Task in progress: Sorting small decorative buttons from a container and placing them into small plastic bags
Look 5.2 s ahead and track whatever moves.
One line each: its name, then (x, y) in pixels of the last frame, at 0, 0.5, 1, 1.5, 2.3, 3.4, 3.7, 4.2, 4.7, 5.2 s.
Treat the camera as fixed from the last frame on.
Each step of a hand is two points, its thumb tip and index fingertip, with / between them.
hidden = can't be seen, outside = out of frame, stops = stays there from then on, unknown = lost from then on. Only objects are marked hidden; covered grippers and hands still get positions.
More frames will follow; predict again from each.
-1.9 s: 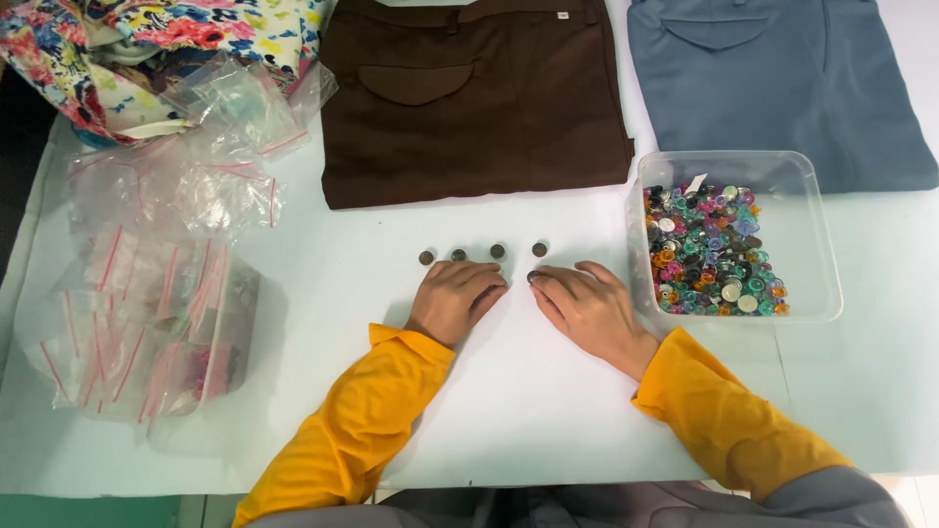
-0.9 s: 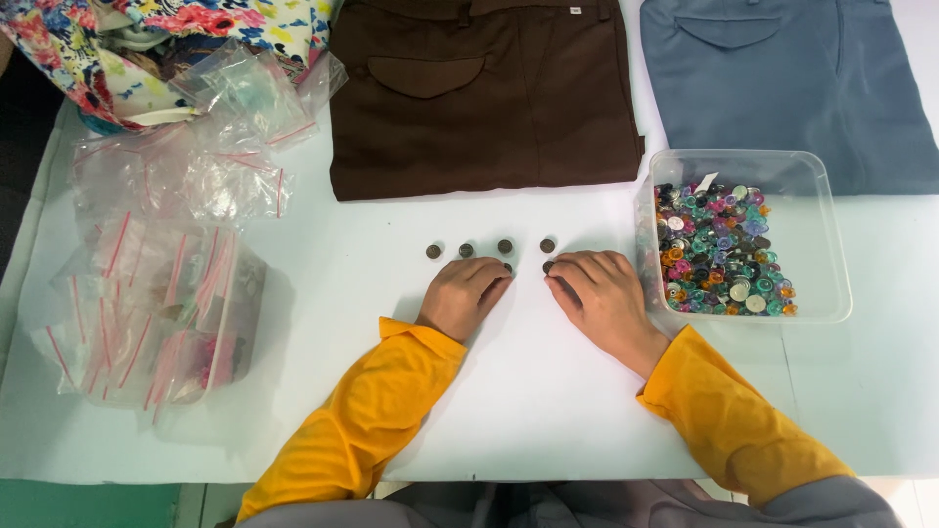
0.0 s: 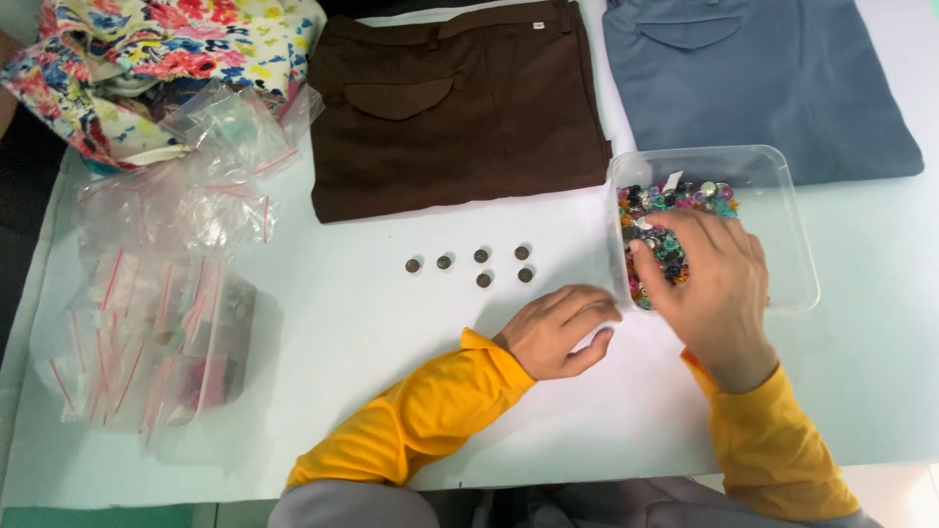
left hand: (607, 328)/(614, 318) (648, 234)/(645, 229) (651, 239)/(678, 211) (679, 232)/(694, 206) (711, 246)/(697, 229) (689, 227)/(698, 225) (685, 229)/(710, 218) (643, 236)/(650, 212) (634, 248)/(643, 234) (655, 246)/(656, 244)
right hand: (642, 240)/(651, 223) (664, 271)/(667, 210) (698, 251)/(689, 218) (731, 225)/(715, 194) (726, 228)/(721, 211) (724, 229)/(724, 217) (717, 234)/(717, 222) (721, 218)/(729, 200) (699, 252)/(687, 233) (687, 259)/(678, 252)

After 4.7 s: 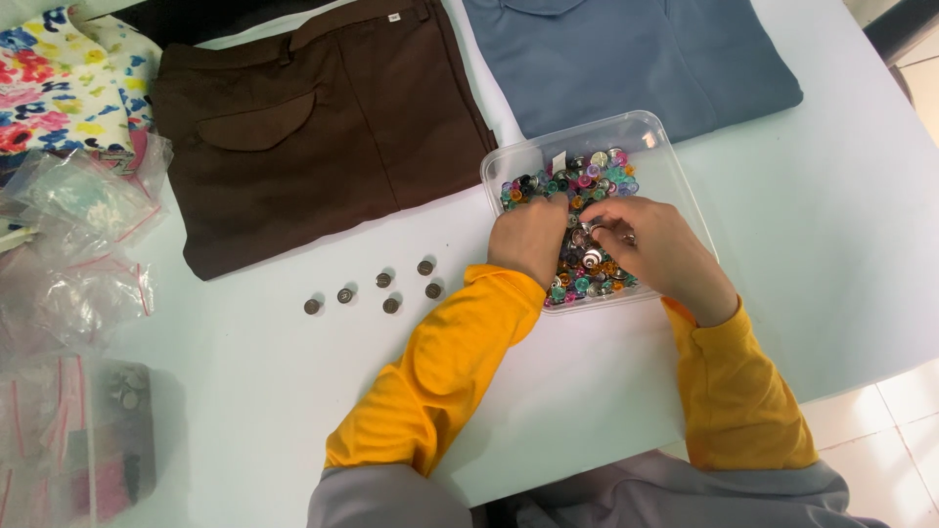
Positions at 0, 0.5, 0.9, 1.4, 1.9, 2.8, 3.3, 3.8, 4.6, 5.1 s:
dark brown round button: hidden hidden hidden hidden hidden (384, 302) (359, 333) (360, 327) stops
left hand: (544, 235)/(550, 219) (564, 229)/(564, 227) (564, 237)/(564, 241) (575, 241)/(573, 236) (578, 210)/(576, 202) (316, 334)/(315, 319) (320, 345)/(322, 336) stops
right hand: (598, 234)/(585, 215) (592, 241)/(584, 233) (586, 243)/(591, 241) (593, 237)/(593, 232) (598, 203)/(596, 188) (368, 318)/(354, 311) (340, 342)/(342, 344) (340, 333)/(350, 342) (343, 337)/(344, 339) (350, 329)/(347, 335)

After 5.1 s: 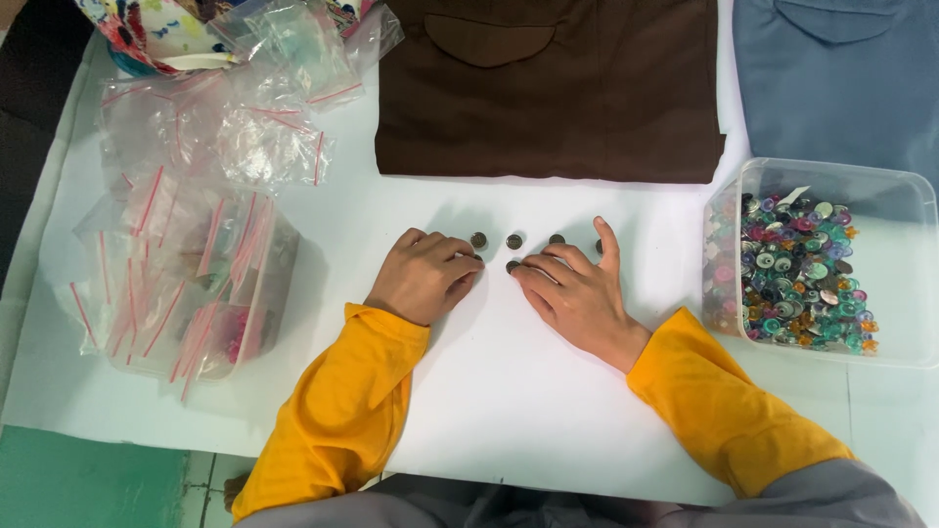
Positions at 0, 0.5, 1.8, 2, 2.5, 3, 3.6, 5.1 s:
left hand: (470, 271)/(474, 268) (470, 274)/(470, 267) (759, 300)/(768, 294) (742, 287)/(768, 237) (721, 294)/(755, 262) (793, 243)/(815, 222) (744, 308)/(784, 231) (815, 279)/(808, 269)
right hand: (524, 269)/(519, 274) (525, 270)/(517, 273) (815, 316)/(824, 241) (782, 336)/(806, 236) (757, 319)/(778, 256) (839, 273)/(842, 230) (863, 264)/(845, 235) (856, 264)/(850, 258)

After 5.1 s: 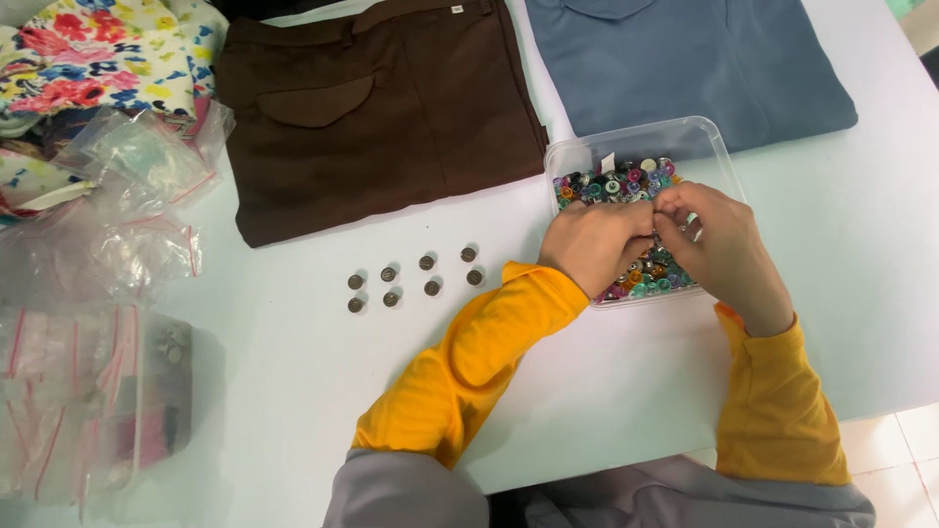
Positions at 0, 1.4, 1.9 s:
left hand: (647, 240)/(637, 234) (315, 332)/(317, 322) (301, 318)/(298, 304)
right hand: (665, 220)/(659, 217) (329, 299)/(328, 305) (311, 294)/(308, 294)

